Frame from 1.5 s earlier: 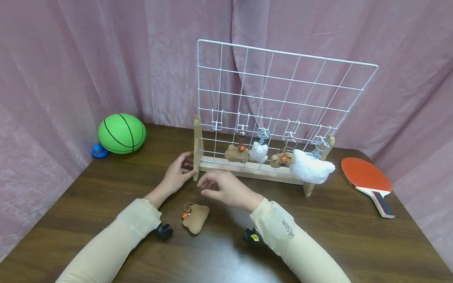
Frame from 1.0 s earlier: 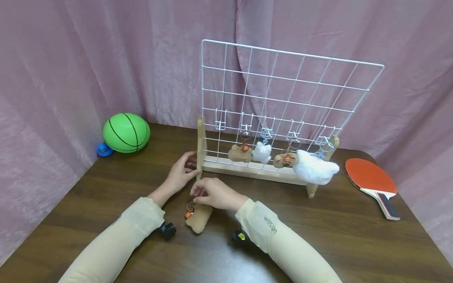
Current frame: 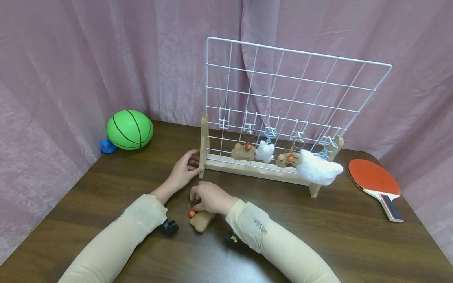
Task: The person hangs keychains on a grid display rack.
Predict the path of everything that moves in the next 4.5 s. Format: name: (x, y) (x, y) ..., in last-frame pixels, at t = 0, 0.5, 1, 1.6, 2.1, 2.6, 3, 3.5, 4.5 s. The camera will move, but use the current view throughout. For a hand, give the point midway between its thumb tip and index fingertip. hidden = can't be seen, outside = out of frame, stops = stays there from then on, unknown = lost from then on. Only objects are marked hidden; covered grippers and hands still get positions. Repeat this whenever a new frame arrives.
brown plush keychain: (202, 220) (203, 222) (204, 221) (206, 220) (204, 208) (209, 195) (213, 182) (216, 170) (222, 151)
right hand: (191, 205) (191, 203) (193, 199) (197, 195) (204, 190) (210, 176) (213, 160) (216, 145) (224, 127)

